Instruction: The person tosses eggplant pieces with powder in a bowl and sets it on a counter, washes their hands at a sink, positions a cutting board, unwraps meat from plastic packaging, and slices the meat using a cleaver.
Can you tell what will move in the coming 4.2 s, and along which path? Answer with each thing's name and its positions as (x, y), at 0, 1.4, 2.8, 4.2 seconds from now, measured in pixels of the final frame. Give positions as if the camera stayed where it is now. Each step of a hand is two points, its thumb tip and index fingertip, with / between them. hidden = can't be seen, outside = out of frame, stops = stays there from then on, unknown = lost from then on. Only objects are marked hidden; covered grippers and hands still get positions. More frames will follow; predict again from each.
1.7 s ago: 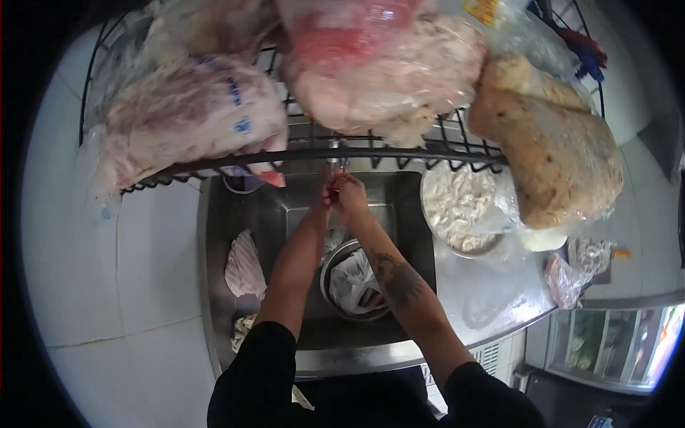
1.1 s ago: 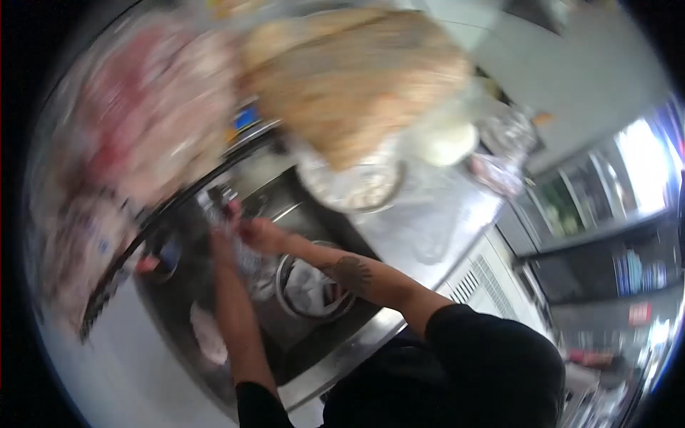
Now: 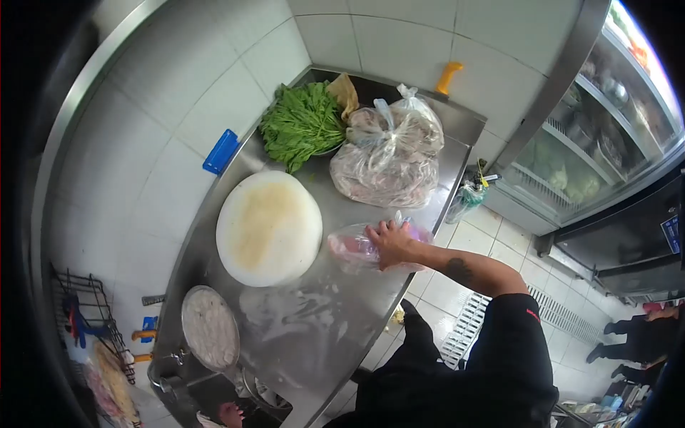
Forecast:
round white cutting board: (269, 228) (277, 238) (347, 299) (346, 364)
packaged meat with purple label: (375, 246) (393, 227) stops
clear plastic bag: (379, 243) (394, 225) stops
left hand: (220, 397)/(228, 399) (228, 237)/(222, 245) (291, 256)/(286, 259) (312, 420)/(338, 395)
right hand: (386, 267)/(369, 226) (298, 202)/(307, 193) (390, 329)/(389, 309) (405, 387)/(386, 399)

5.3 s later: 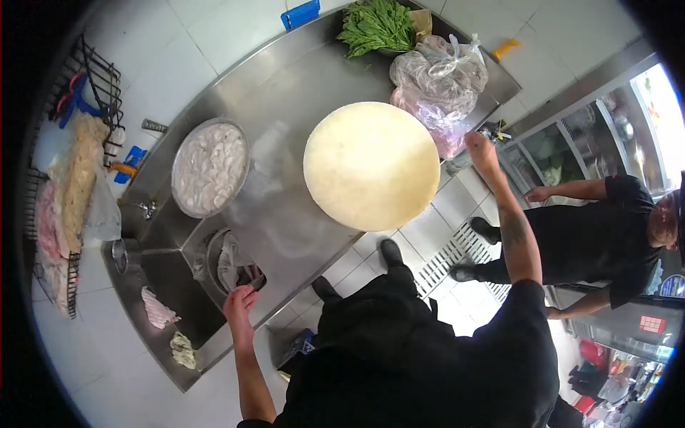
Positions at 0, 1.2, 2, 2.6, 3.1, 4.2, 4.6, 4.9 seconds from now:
packaged meat with purple label: (433, 122) (367, 153) (398, 157) (383, 137) (374, 159) (422, 143) (422, 141) (427, 133)
clear plastic bag: (437, 120) (367, 145) (390, 138) (380, 128) (375, 149) (398, 128) (389, 133) (391, 125)
left hand: (239, 287)/(244, 285) (390, 120)/(371, 116) (391, 123)/(372, 122) (395, 166)/(391, 152) (366, 204)/(360, 188) (364, 122)/(361, 135) (353, 153)/(350, 161) (362, 131)/(346, 136)
right hand: (467, 137)/(467, 133) (403, 110)/(399, 99) (393, 105)/(391, 101) (392, 86)/(388, 85) (410, 102)/(405, 97) (432, 138)/(426, 135) (441, 135)/(428, 108) (435, 157)/(411, 118)

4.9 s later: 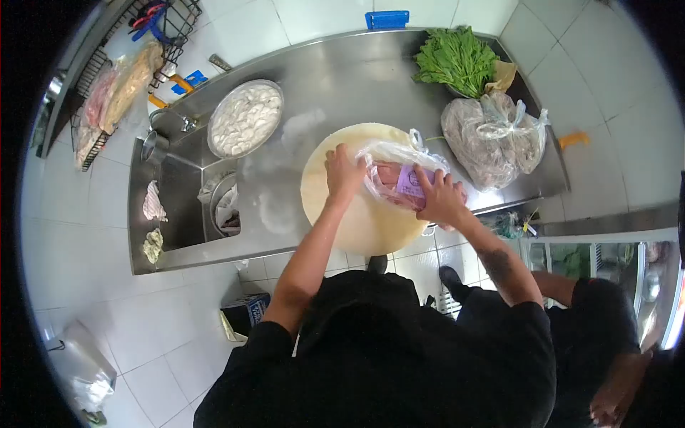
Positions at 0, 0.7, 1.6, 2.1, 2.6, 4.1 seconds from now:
packaged meat with purple label: (413, 184) (412, 184) (277, 123) (277, 123) (277, 123) (406, 189)
steel cleaver: (219, 62) (219, 62) hidden hidden (251, 41) (423, 205)
left hand: (366, 154)/(352, 151) (389, 161)/(374, 163) (239, 254)/(241, 255) (196, 287)/(199, 288) (202, 248)/(205, 251) (382, 190)/(385, 182)
right hand: (423, 213)/(420, 163) (409, 214)/(423, 170) (228, 50)/(220, 59) (228, 48)/(222, 52) (220, 52)/(225, 50) (421, 243)/(427, 242)

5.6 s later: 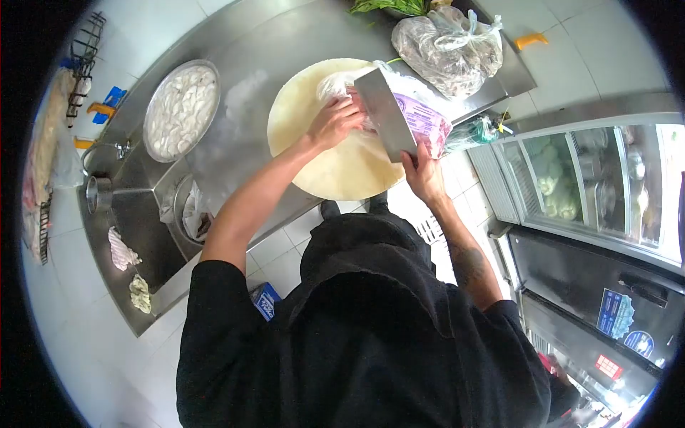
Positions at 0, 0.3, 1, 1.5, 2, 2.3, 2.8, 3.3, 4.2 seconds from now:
packaged meat with purple label: (407, 118) (405, 117) (401, 118) (394, 119) (389, 121) (393, 117) (396, 116) (377, 121) (361, 138)
clear plastic bag: (359, 89) (351, 89) (386, 89) (383, 93) (371, 93) (378, 88) (371, 94) (348, 107) (350, 102)
steel cleaver: (387, 118) (382, 109) (371, 114) (376, 159) (433, 68) (386, 57) (414, 84) stops
left hand: (359, 123)/(362, 116) (355, 122)/(357, 119) (347, 123)/(353, 122) (343, 135)/(347, 134) (348, 142)/(342, 138) (339, 134)/(328, 130) (329, 131)/(322, 140) (333, 154)/(328, 164) (308, 111)/(299, 118)
right hand: (406, 147)/(412, 140) (402, 141)/(410, 140) (392, 151)/(399, 146) (402, 188)/(411, 186) (451, 85)/(451, 78) (414, 75)/(410, 67) (360, 131)/(356, 102) (380, 143)/(347, 108) (389, 113)/(391, 107)

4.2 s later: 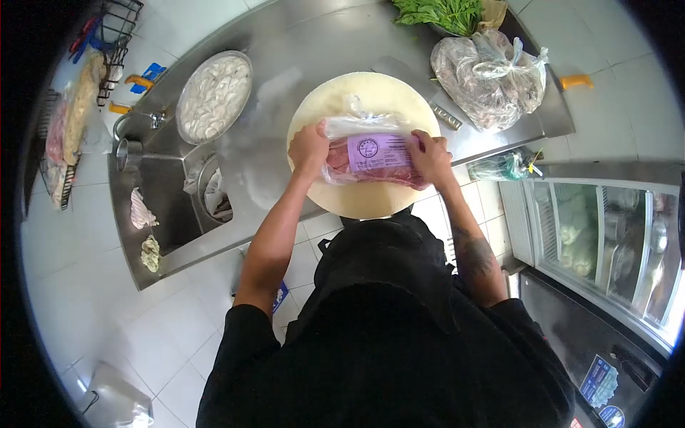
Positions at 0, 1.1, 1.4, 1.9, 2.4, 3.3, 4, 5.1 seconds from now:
packaged meat with purple label: (375, 159) (398, 132) (396, 137) (379, 162) (396, 133) (396, 133) (396, 133) (391, 139)
clear plastic bag: (362, 126) (291, 299) (333, 380) (368, 350) (345, 370) (348, 366) (346, 356) (346, 356)
steel cleaver: (441, 112) hidden hidden hidden hidden hidden (439, 77) (389, 119)
left hand: (327, 124)/(319, 128) (292, 317)/(287, 320) (341, 376)/(338, 381) (368, 332)/(365, 335) (358, 361)/(351, 367) (352, 346)/(344, 350) (346, 245)/(345, 242) (374, 146)/(376, 149)
right hand: (407, 139)/(412, 132) (388, 155)/(383, 104) (378, 163)/(372, 115) (360, 188)/(353, 149) (432, 102)/(430, 97) (432, 102)/(429, 90) (478, 90)/(480, 92) (444, 111)/(413, 95)

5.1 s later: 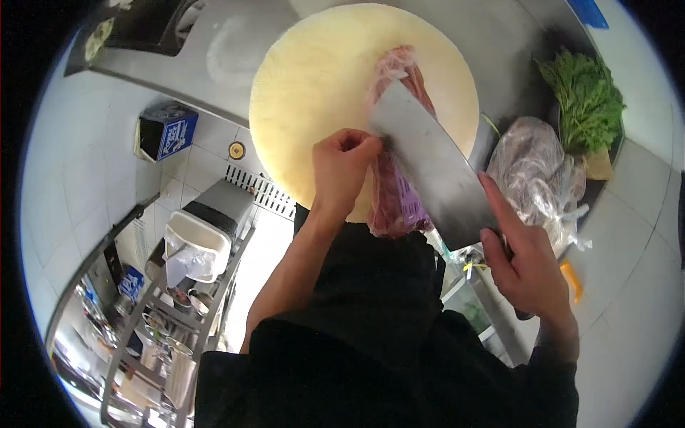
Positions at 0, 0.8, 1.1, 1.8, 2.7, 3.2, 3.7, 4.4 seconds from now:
packaged meat with purple label: (400, 144) (403, 144) (405, 143) (410, 147) (408, 145) (411, 144) (410, 144) (340, 146)
steel cleaver: (433, 169) (422, 205) (415, 222) (374, 275) (332, 306) (339, 324) (348, 354) (447, 103)
left hand: (376, 141)/(373, 144) (378, 137)/(377, 141) (377, 138)/(373, 143) (371, 137)/(368, 143) (370, 167)/(355, 174) (363, 173)/(355, 178) (365, 178)/(355, 181) (287, 171)/(292, 181)
right hand: (490, 236)/(489, 174) (459, 267)/(466, 199) (450, 279)/(459, 211) (424, 315)/(440, 262) (397, 333)/(414, 290) (398, 347)/(418, 308) (407, 371)/(423, 339) (458, 140)/(467, 129)

